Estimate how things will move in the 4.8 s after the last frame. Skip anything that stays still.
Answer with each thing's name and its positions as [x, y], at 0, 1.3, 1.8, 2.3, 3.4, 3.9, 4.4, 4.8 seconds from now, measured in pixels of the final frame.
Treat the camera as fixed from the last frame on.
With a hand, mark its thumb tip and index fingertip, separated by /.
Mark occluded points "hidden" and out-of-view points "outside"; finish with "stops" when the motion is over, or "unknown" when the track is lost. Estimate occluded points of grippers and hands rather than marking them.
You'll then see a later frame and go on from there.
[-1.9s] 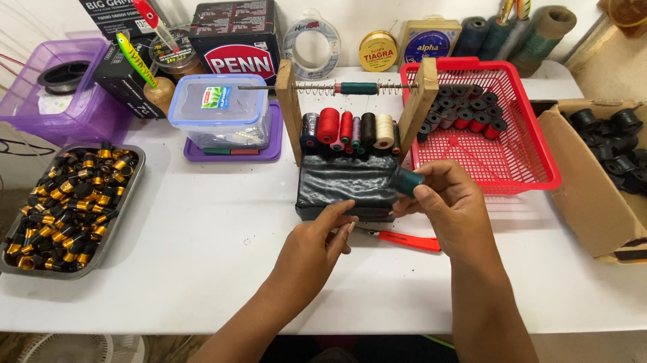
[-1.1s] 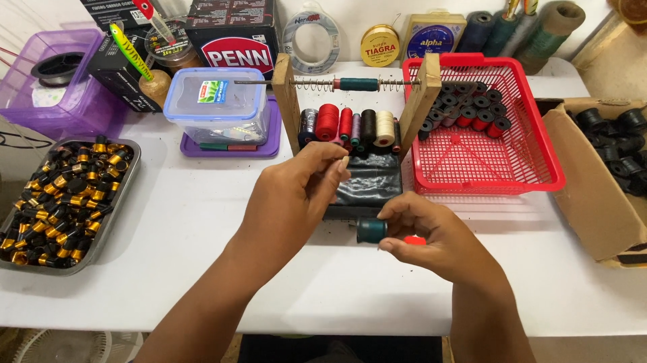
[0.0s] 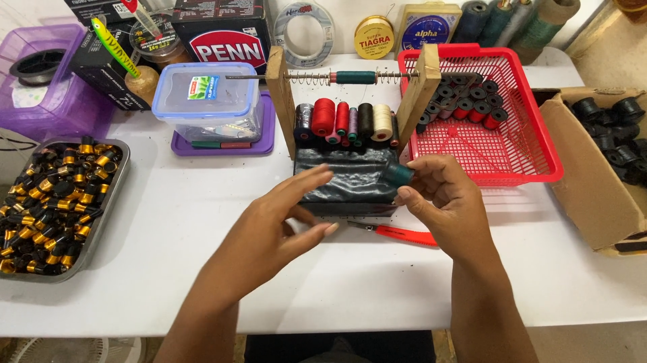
black spool wound with teal thread: [398, 175] [363, 209] [383, 185] [394, 180] [363, 215] [379, 188] [393, 179] [394, 172]
left hand: [332, 231]/[334, 176] [338, 183]/[342, 177] [346, 208]/[349, 209] [354, 207]/[359, 204] [327, 181]/[333, 168] [338, 197]/[341, 193] [345, 203]/[348, 200] [354, 202]/[357, 200]
right hand: [401, 192]/[409, 171] [372, 227]/[370, 198] [384, 208]/[394, 179] [399, 200]/[409, 174] [371, 233]/[368, 206] [381, 210]/[390, 185] [392, 200]/[408, 173] [399, 191]/[400, 170]

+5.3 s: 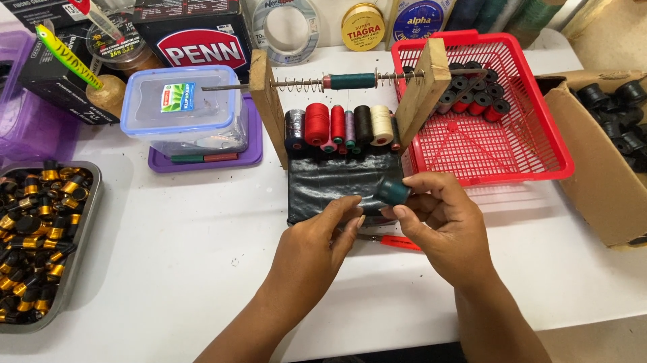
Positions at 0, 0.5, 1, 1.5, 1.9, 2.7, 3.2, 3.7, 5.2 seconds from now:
black spool wound with teal thread: [391, 192] [390, 193] [377, 259] [362, 219] [373, 205] [394, 193] [399, 188] [405, 180] [382, 238]
left hand: [358, 226]/[357, 201] [357, 224]/[360, 195] [342, 214]/[348, 182] [321, 219]/[321, 216] [330, 231]/[330, 228] [344, 225]/[343, 226] [348, 222]/[348, 196] [334, 215]/[334, 217] [337, 212]/[347, 189]
right hand: [397, 213]/[407, 187] [398, 213]/[405, 190] [398, 269]/[386, 244] [371, 244]/[370, 216] [378, 227]/[384, 202] [393, 217]/[409, 189] [404, 211]/[415, 185] [403, 203]/[417, 179] [396, 248]/[384, 223]

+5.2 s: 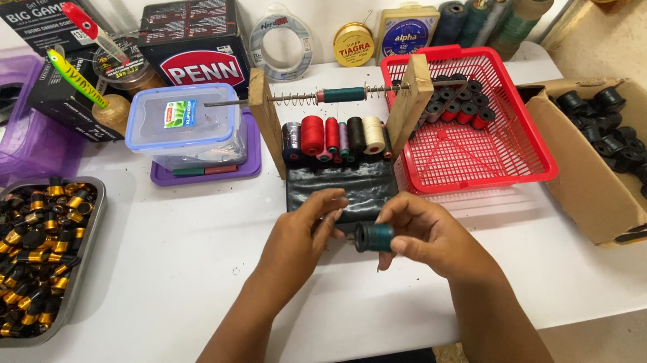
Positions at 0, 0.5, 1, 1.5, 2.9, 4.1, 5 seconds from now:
black spool wound with teal thread: [375, 238] [353, 240] [369, 208] [383, 199] [384, 227] [377, 206] [388, 195]
left hand: [333, 216]/[342, 194] [318, 208]/[313, 192] [330, 229]/[330, 226] [340, 232]/[338, 230] [338, 226]/[344, 196] [327, 233]/[329, 231] [337, 226]/[338, 210]
right hand: [388, 246]/[377, 224] [362, 259]/[362, 237] [374, 232]/[380, 208] [383, 221]/[393, 194] [402, 235]/[394, 217] [377, 229]/[387, 203] [389, 217]/[403, 192]

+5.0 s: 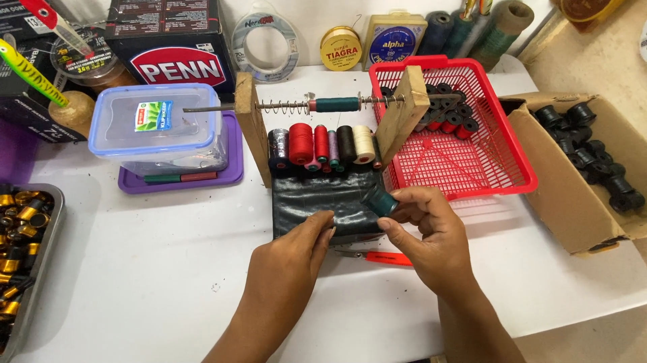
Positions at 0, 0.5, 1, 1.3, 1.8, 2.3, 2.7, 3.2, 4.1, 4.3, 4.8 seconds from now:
black spool wound with teal thread: [380, 202] [391, 205] [385, 217] [369, 279] [360, 228] [374, 211] [378, 207] [390, 194] [379, 209] [377, 215] [377, 226]
left hand: [329, 234]/[329, 217] [331, 237]/[334, 213] [332, 234]/[334, 212] [324, 229]/[326, 205] [315, 249]/[315, 248] [323, 248]/[323, 245] [332, 245]/[331, 239] [330, 250]/[326, 227] [330, 245]/[331, 227] [331, 246]/[331, 226] [331, 243]/[332, 215]
right hand: [381, 224]/[395, 199] [399, 222]/[404, 201] [403, 225]/[396, 208] [391, 288]/[376, 263] [366, 249]/[369, 224] [373, 233]/[384, 207] [380, 227]/[389, 204] [392, 216]/[400, 195] [389, 226]/[392, 204] [391, 227]/[388, 209] [397, 234]/[386, 217]

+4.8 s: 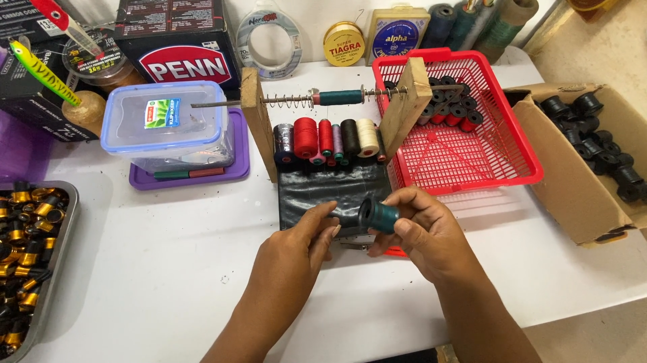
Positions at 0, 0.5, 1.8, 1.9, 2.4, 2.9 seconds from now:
black spool wound with teal thread: [379, 216] [343, 255] [365, 208] [367, 208] [375, 204] [377, 209]
left hand: [334, 234]/[335, 206] [306, 217]/[301, 190] [326, 243]/[326, 241] [328, 244]/[329, 241] [333, 238]/[333, 233] [334, 236]/[338, 206]
right hand: [398, 223]/[388, 207] [355, 272]/[351, 246] [367, 230]/[377, 203] [370, 228]/[380, 202] [378, 228]/[389, 200] [386, 229]/[391, 204]

